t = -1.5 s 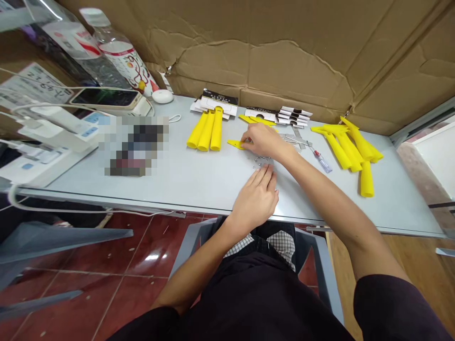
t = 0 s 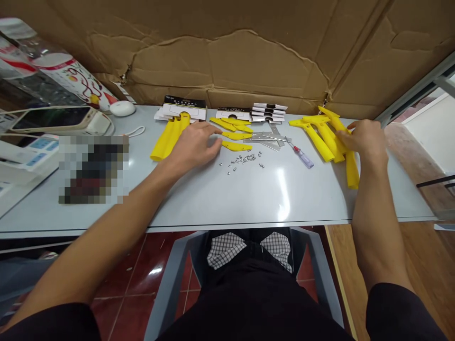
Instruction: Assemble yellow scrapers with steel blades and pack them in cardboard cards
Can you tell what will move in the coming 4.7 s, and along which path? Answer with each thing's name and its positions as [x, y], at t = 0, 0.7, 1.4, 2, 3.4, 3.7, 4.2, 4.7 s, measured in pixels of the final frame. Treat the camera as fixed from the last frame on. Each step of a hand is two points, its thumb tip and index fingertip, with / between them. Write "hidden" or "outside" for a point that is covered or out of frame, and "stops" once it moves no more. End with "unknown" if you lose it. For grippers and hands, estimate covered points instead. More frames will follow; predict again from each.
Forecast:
yellow scraper handle: [342, 130] [263, 142] [268, 183] [256, 175] [248, 178] stops
left hand: [220, 139]/[224, 135] [226, 133]/[228, 127] [233, 178]/[243, 153] [234, 145]/[237, 147] [241, 149]/[243, 161] stops
right hand: [341, 129]/[348, 127] [272, 156]/[282, 146] [273, 199]/[258, 189] [252, 191]/[247, 178] [298, 141]/[299, 142] [288, 140]/[286, 139] stops

